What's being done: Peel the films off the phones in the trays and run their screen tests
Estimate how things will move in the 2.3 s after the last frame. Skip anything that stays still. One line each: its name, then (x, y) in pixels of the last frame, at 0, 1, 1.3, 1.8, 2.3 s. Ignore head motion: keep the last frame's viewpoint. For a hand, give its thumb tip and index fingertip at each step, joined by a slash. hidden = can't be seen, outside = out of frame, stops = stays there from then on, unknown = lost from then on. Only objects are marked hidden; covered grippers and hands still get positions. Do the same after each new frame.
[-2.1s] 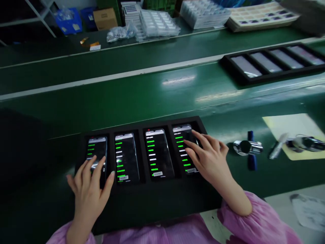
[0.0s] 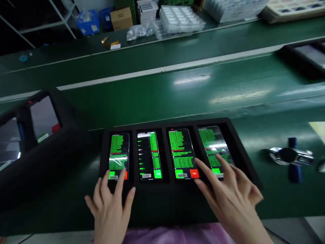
left hand: (129, 187)/(124, 170) (112, 193)/(111, 178) (135, 188)/(130, 172) (143, 170)/(139, 156) (142, 170)/(138, 156)
right hand: (195, 179)/(193, 161) (231, 191)/(222, 176) (192, 193)/(186, 175) (189, 167)/(189, 152) (196, 177)/(190, 165)

